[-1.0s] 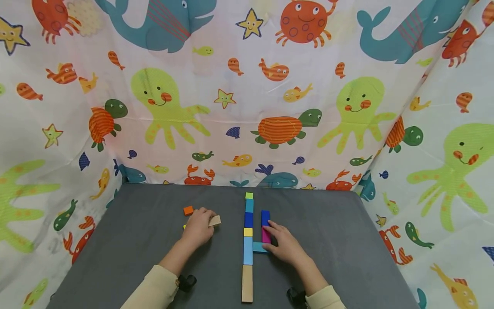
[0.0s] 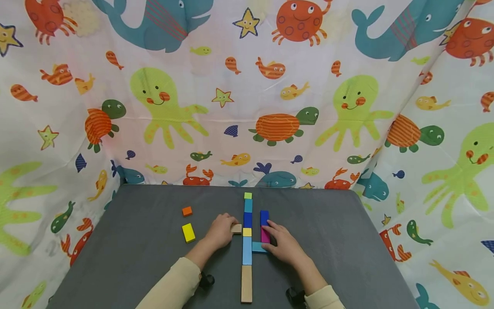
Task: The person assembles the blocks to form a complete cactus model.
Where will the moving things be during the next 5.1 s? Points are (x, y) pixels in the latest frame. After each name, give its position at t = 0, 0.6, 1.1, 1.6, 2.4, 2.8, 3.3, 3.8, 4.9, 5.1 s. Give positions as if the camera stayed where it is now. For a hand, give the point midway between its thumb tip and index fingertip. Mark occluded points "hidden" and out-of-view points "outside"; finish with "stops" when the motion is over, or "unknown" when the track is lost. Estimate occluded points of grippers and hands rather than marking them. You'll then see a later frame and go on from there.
yellow rectangular block: (188, 233) (188, 233) (188, 233) (188, 233) (189, 233) (193, 231) (199, 225) (207, 221) (228, 214) (228, 214)
left hand: (237, 227) (239, 227) (232, 224) (204, 221) (194, 231) (198, 230) (203, 224) (211, 219) (231, 213) (231, 214)

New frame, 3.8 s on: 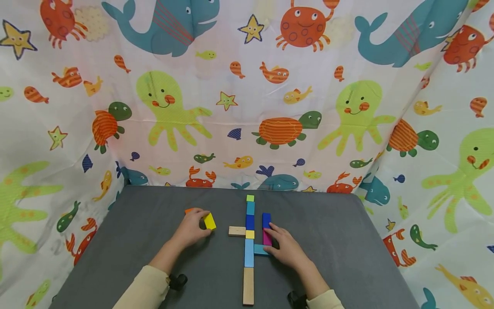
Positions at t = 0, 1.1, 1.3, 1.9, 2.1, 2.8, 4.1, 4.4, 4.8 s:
yellow rectangular block: (209, 221) (230, 215) (231, 216) stops
small orange cube: (188, 211) (188, 211) (188, 211) (188, 211) (188, 211) (188, 211) (199, 206) (214, 201) (224, 202)
left hand: (213, 221) (233, 215) (234, 216) (236, 217) (236, 217) (223, 211) (202, 206) (218, 201) (227, 201)

